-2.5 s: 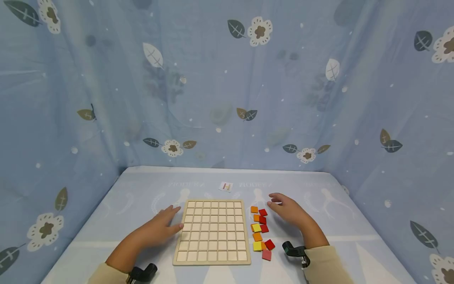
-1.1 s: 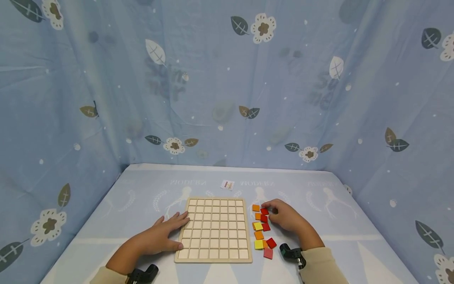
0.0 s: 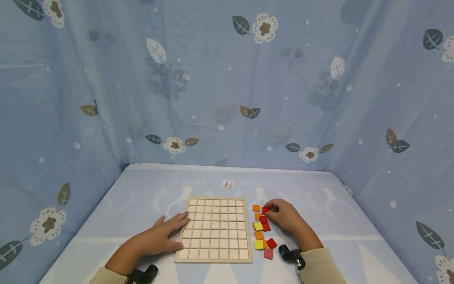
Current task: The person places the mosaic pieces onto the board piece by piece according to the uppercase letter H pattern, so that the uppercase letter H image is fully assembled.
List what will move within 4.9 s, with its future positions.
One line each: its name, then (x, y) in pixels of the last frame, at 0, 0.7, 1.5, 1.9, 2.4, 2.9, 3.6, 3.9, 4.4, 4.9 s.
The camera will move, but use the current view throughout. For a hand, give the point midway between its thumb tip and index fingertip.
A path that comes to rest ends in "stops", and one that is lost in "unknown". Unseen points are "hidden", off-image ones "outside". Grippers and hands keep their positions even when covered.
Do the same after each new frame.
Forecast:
red square mosaic tile: (265, 210) (251, 201) (225, 199) (215, 201) (208, 206) stops
right hand: (263, 212) (248, 204) (221, 200) (212, 203) (205, 207) (205, 209) (207, 208) (216, 205) (244, 208) (261, 214)

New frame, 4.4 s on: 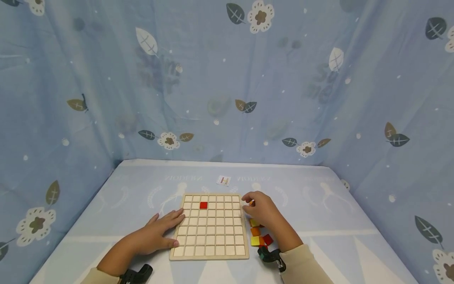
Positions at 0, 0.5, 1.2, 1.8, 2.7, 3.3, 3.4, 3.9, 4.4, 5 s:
red square mosaic tile: (259, 215) (259, 215) (260, 216) (260, 214) (253, 207) (230, 205) (225, 207) (212, 206) (203, 208) (203, 212)
right hand: (240, 204) (257, 210) (258, 214) (259, 212) (253, 205) (229, 203) (225, 204) (212, 203) (202, 206) (202, 210)

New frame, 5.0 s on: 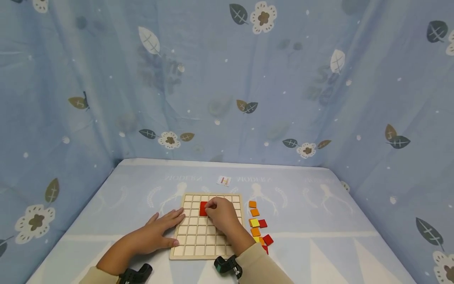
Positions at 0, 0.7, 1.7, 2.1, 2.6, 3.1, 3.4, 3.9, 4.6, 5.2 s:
red square mosaic tile: (262, 223) (262, 223) (262, 223) (262, 223) (262, 223) (261, 224) (262, 223) (263, 223) (250, 210) (215, 208)
right hand: (202, 210) (203, 210) (230, 208) (257, 210) (260, 220) (260, 223) (261, 223) (262, 222) (249, 208) (215, 206)

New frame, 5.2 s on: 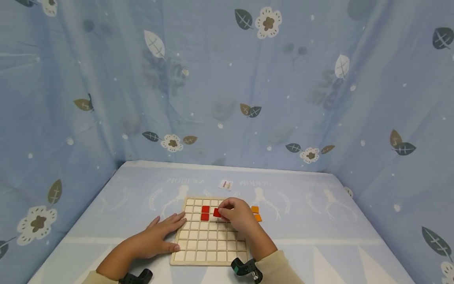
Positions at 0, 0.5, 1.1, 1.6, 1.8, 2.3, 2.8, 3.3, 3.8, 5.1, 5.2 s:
red square mosaic tile: (217, 212) (207, 218) (204, 223) stops
right hand: (216, 211) (207, 217) (203, 221) (203, 223) (202, 223) (202, 223) (202, 224) (222, 217) (255, 221) (267, 242) (267, 243)

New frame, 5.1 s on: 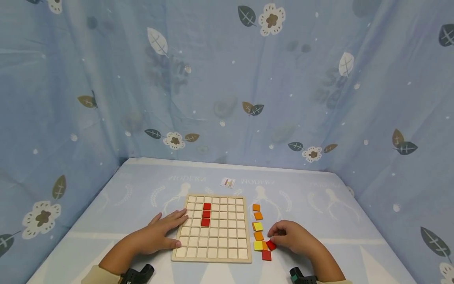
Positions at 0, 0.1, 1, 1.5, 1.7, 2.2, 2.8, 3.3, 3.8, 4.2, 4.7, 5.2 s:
red square mosaic tile: (271, 245) (271, 246) (271, 245) (265, 235) (257, 230) (235, 221) (213, 220) (205, 225) (205, 230) stops
right hand: (268, 240) (268, 241) (270, 242) (263, 233) (256, 228) (235, 219) (212, 219) (205, 224) (204, 228) stops

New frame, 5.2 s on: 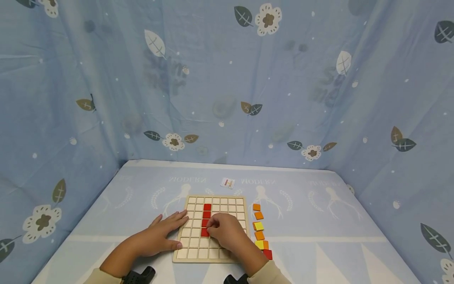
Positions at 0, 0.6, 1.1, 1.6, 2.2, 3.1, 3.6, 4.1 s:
red square mosaic tile: (267, 254) (267, 254) (267, 254) (267, 256) (274, 246) (274, 246) (265, 239) (241, 235)
right hand: (204, 232) (228, 217) (257, 228) (264, 248) (269, 240) (272, 244) (263, 236) (241, 233)

